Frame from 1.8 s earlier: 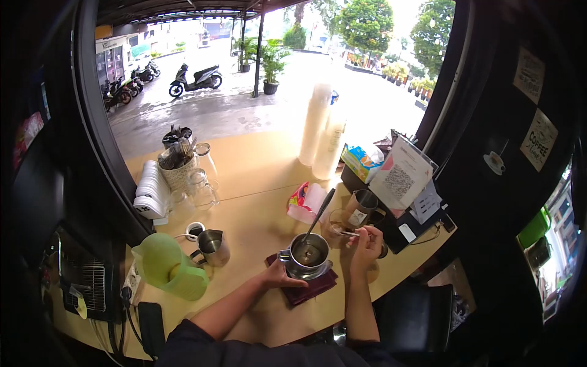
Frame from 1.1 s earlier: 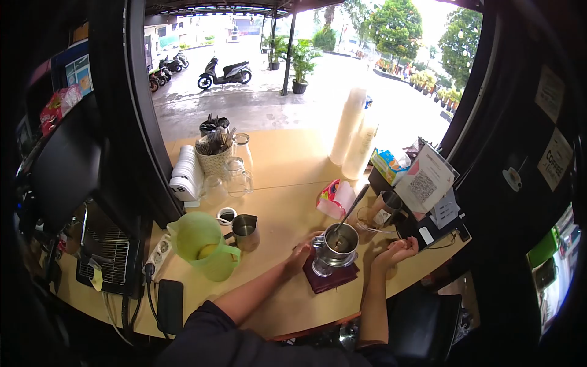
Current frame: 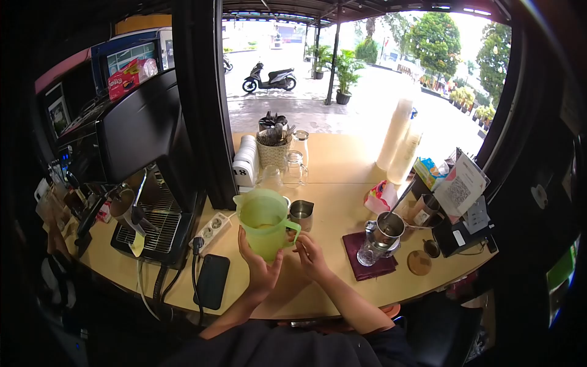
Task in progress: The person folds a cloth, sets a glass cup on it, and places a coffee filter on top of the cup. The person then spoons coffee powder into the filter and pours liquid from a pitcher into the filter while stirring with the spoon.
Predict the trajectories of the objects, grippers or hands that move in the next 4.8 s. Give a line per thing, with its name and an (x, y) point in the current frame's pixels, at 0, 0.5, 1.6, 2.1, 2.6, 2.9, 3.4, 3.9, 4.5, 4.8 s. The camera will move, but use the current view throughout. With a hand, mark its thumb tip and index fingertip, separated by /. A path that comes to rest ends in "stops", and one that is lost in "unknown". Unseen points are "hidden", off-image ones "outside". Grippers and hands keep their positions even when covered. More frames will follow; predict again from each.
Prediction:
green plastic jug: (265, 224) (255, 223) (250, 217) stops
small steel pitcher: (301, 215) (301, 215) (301, 215) (310, 225) (319, 242) (319, 244) (322, 247) (340, 220) (366, 201) (369, 199)
long-handled metal spoon: (400, 202) (400, 202) (400, 202) (400, 202) (400, 202) (400, 202) (400, 202) (407, 198) (414, 208) (411, 212)
left hand: (280, 251)/(244, 231) (266, 249)/(236, 217) (309, 260)/(314, 252) (302, 234)/(288, 218) (302, 234)/(302, 243) (306, 235)/(304, 244) (306, 232)/(303, 241) (322, 200)/(319, 208) (354, 177)/(350, 183) (361, 175)/(357, 182)
right hand: (296, 244)/(292, 240) (279, 262)/(275, 253) (295, 229)/(315, 208) (299, 236)/(319, 220) (306, 254)/(329, 236) (326, 269)/(343, 251) (421, 203)/(415, 206) (414, 187)/(412, 186) (425, 204)/(427, 201) (420, 207)/(421, 205)

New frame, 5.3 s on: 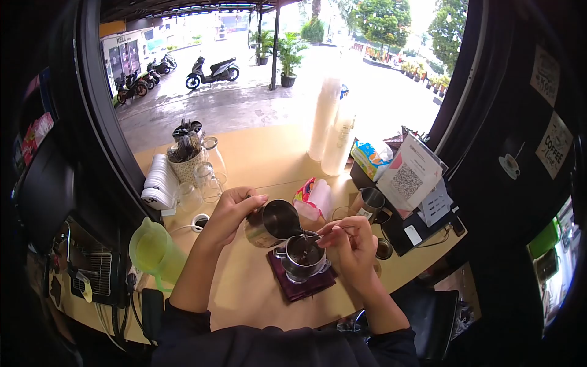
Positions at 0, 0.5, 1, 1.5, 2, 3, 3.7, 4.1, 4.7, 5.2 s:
long-handled metal spoon: (323, 234) (322, 235) (322, 235) (321, 237) (321, 237) (319, 238) (323, 242) (320, 246) (328, 245) (331, 245)
right hand: (335, 229)/(338, 224) (333, 229)/(335, 225) (336, 229)/(334, 227) (337, 232)/(332, 230) (337, 231)/(331, 230) (338, 232)/(331, 232) (347, 233)/(338, 233) (349, 238)/(339, 240) (365, 237)/(350, 237) (365, 237)/(351, 236)

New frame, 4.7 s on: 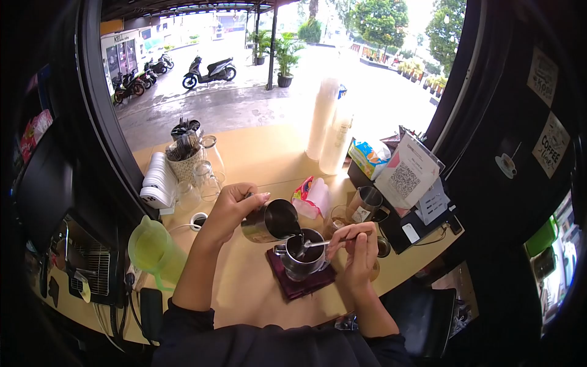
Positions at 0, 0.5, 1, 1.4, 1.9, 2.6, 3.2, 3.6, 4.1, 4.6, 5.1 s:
right hand: (365, 233)/(350, 234) (365, 234)/(351, 233) (359, 233)/(345, 233) (350, 237)/(338, 236) (352, 236)/(338, 236) (351, 235)/(339, 233) (352, 236)/(339, 235) (349, 233)/(337, 233) (353, 232)/(339, 231) stops

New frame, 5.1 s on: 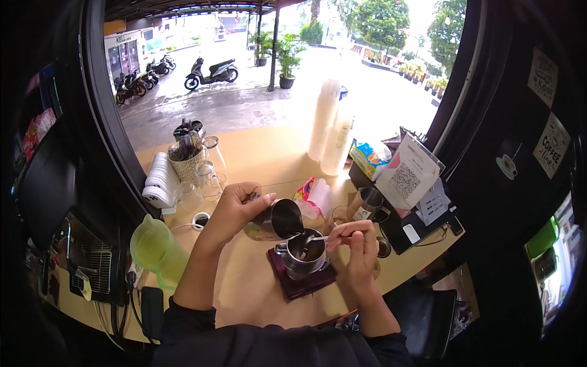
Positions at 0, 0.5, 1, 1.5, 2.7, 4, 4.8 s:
right hand: (358, 230)/(342, 231) (357, 232)/(342, 232) (359, 230)/(343, 230) (357, 234)/(343, 235) (328, 246)/(325, 245) (338, 243)/(332, 243) (344, 240)/(331, 238)

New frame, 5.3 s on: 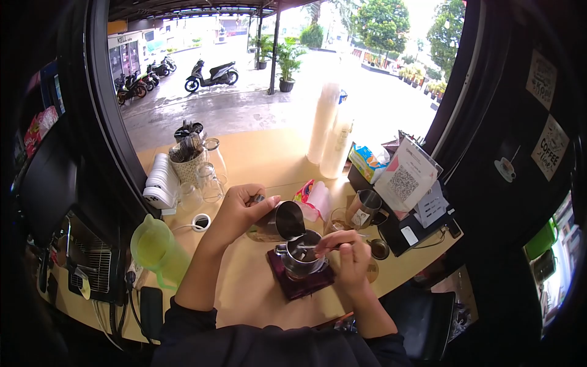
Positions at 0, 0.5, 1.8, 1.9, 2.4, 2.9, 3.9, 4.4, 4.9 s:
small steel pitcher: (279, 222) (280, 223) (263, 228) (263, 232) (257, 244) (253, 245) stops
long-handled metal spoon: (320, 246) (320, 242) (348, 237) (344, 238) (328, 236) (321, 224) (322, 216) stops
left hand: (276, 199)/(261, 212) (279, 200)/(258, 213) (248, 206)/(240, 217) (246, 212)/(239, 222) (240, 228)/(236, 235) (238, 231)/(238, 237) (234, 231)/(233, 242) (230, 229)/(233, 235) (236, 227)/(242, 223)
right hand: (341, 240)/(328, 239) (343, 239)/(331, 240) (398, 237)/(381, 230) (395, 238)/(378, 232) (365, 233)/(347, 230) (343, 206)/(335, 206) (380, 237)/(382, 233) (352, 233)/(363, 227) (350, 229)/(354, 227)

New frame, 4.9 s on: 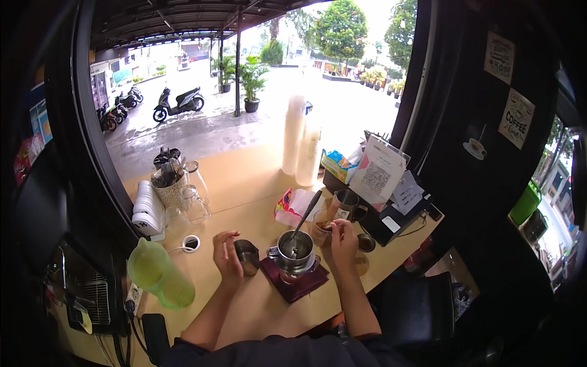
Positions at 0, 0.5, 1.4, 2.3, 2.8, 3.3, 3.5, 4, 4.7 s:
small silver spoon: (330, 226) (329, 231) (333, 223) (336, 227) (337, 229) (338, 229) (341, 228) (340, 228) (348, 227)
left hand: (227, 239)/(232, 234) (285, 278)/(264, 245) (292, 273)/(278, 247) stops
right hand: (334, 226)/(337, 223) (334, 234)/(335, 231) (348, 217)/(346, 219) (341, 227)/(341, 228) (342, 227)/(341, 229) (343, 228)/(341, 229) (346, 228)/(343, 229) (347, 228)/(345, 228) (364, 226)/(361, 227)

